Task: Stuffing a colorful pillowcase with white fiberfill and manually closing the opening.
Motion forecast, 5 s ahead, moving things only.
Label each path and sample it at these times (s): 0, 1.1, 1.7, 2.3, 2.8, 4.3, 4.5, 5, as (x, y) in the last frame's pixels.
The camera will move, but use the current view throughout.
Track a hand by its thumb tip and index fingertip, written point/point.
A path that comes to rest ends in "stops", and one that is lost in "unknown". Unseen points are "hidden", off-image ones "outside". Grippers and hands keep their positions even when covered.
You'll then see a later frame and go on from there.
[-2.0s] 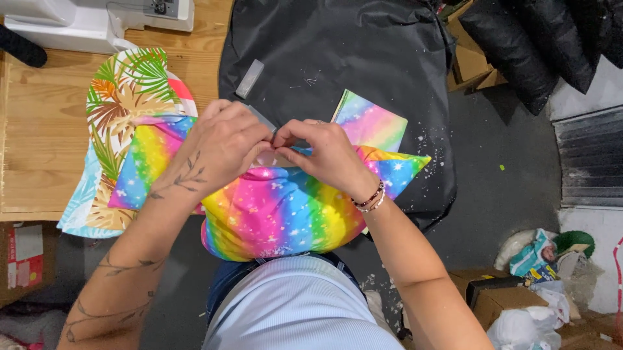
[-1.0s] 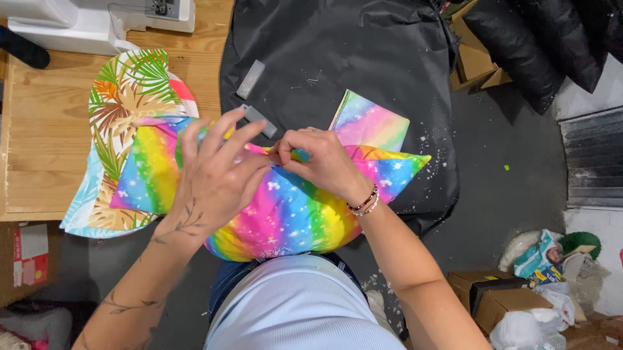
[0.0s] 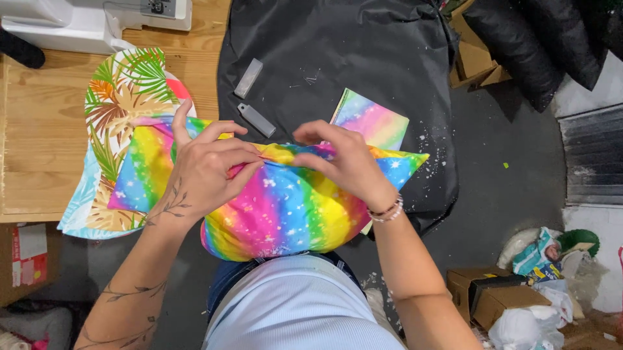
stuffed rainbow pillow: (289, 204) (294, 206) (295, 205) (297, 192) (299, 176) (284, 197) stops
left hand: (261, 159)/(259, 164) (265, 163)/(260, 165) (279, 168)/(281, 166) (276, 160)/(280, 161) (278, 149)/(277, 157) (263, 161)/(267, 161) stops
right hand: (289, 162)/(292, 140) (315, 175)/(280, 171) (317, 174)/(300, 166) (304, 101)/(306, 93) (304, 95)/(293, 84) (279, 167)/(277, 165) stops

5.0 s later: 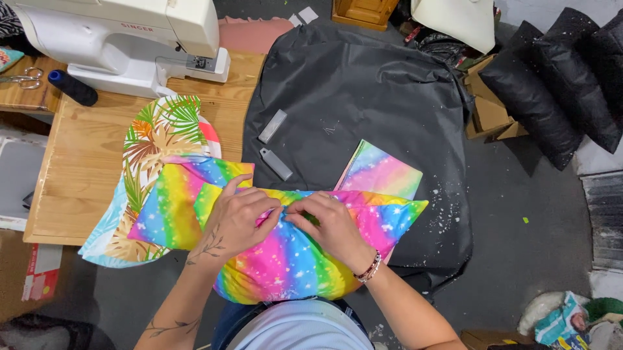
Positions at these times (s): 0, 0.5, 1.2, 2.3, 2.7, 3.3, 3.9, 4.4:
stuffed rainbow pillow: (295, 246) (297, 245) (297, 248) (301, 250) (296, 250) (290, 253) (281, 255) (281, 253)
left hand: (280, 210)/(281, 208) (281, 210)/(281, 210) (274, 209)/(279, 208) (293, 211)/(296, 219) (281, 202)/(283, 204) (225, 195)/(225, 170) (222, 200)/(222, 201) (226, 213)/(215, 204)
right hand: (288, 218)/(287, 213) (285, 223)/(289, 220) (294, 214)/(294, 213) (294, 225)/(299, 220) (297, 221)/(299, 207) (288, 217)/(289, 205) (291, 213)/(293, 207) (294, 212)/(293, 210)

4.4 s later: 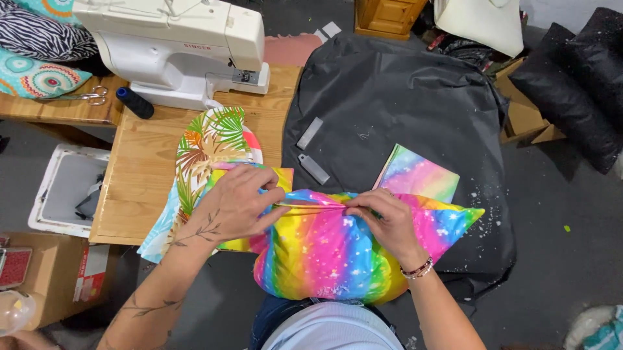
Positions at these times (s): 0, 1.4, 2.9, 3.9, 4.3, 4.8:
left hand: (287, 207)/(276, 199) (289, 209)/(285, 207) (275, 211)/(272, 210) (270, 205)/(268, 206) (278, 208)/(276, 202) (269, 195)/(269, 197)
right hand: (348, 207)/(347, 205) (353, 197)/(350, 196) (301, 198)/(295, 188) (287, 198)/(286, 193) (292, 199)/(290, 196) (291, 197)/(291, 197)

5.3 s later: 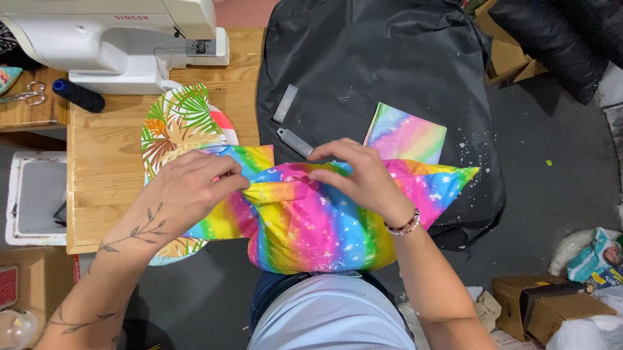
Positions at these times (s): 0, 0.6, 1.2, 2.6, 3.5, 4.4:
left hand: (230, 180)/(234, 185) (258, 192)/(239, 183) (275, 178)/(248, 176) (274, 181)/(247, 175) (287, 197)/(290, 177) (257, 178)/(263, 180)
right hand: (310, 174)/(309, 162) (325, 185)/(324, 185) (330, 204)/(301, 190) (331, 204)/(286, 199) (336, 210)/(293, 199) (336, 210)/(300, 210)

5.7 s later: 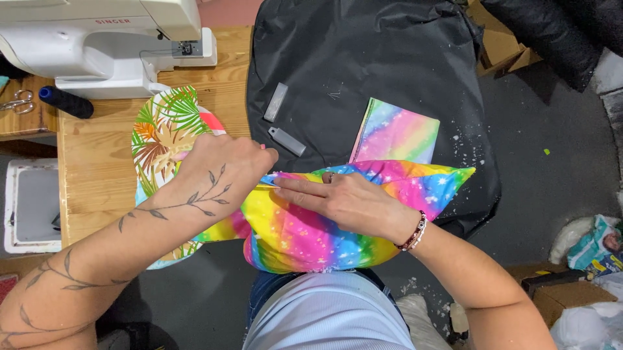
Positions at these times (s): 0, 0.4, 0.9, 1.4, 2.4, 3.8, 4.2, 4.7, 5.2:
stuffed rainbow pillow: (326, 219) (327, 218) (326, 219) (325, 220) (324, 220) (325, 203) (324, 192) (324, 190) (317, 196)
small metal sewing pin: hidden hidden hidden hidden hidden hidden hidden (323, 80) (273, 161)
left hand: (246, 180)/(253, 166) (266, 181)/(267, 174) (263, 178)/(253, 177) (256, 176)/(235, 180) (258, 186)/(249, 158) (271, 179)/(268, 152) (272, 166)/(264, 153) (272, 160)/(263, 154) (271, 165)/(263, 161)
right hand: (321, 199)/(278, 195) (327, 199)/(283, 191) (327, 201)/(281, 193) (323, 204)/(286, 201) (327, 201)/(282, 191) (339, 94)/(342, 86) (331, 103)/(332, 94) (327, 84)/(324, 77) (278, 165)/(280, 158)

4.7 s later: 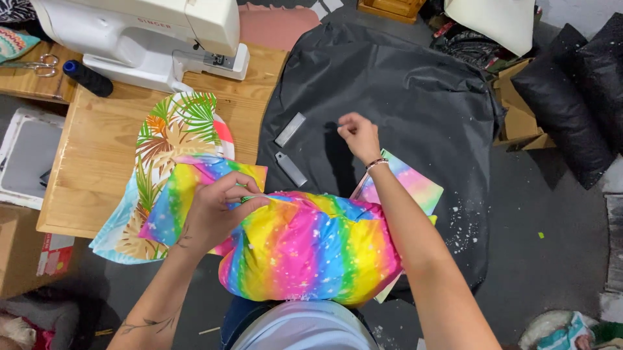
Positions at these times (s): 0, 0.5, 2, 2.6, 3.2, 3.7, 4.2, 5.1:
small metal sewing pin: (339, 124) (265, 208) (268, 214) (270, 218) (277, 217) (275, 221) hidden hidden
left hand: (265, 202)/(258, 194) (262, 208)/(255, 202) (265, 206)/(244, 219) (262, 217)/(237, 214) (262, 207)/(246, 205) (268, 214)/(242, 206) (262, 207)/(234, 210) (238, 187)/(220, 177)
right hand: (341, 130)/(340, 122) (268, 213)/(272, 207) (268, 214)/(270, 213) (267, 225)/(271, 216) (272, 226)/(279, 218) (271, 230)/(278, 224) (272, 228)/(278, 203) (290, 221)/(296, 188)

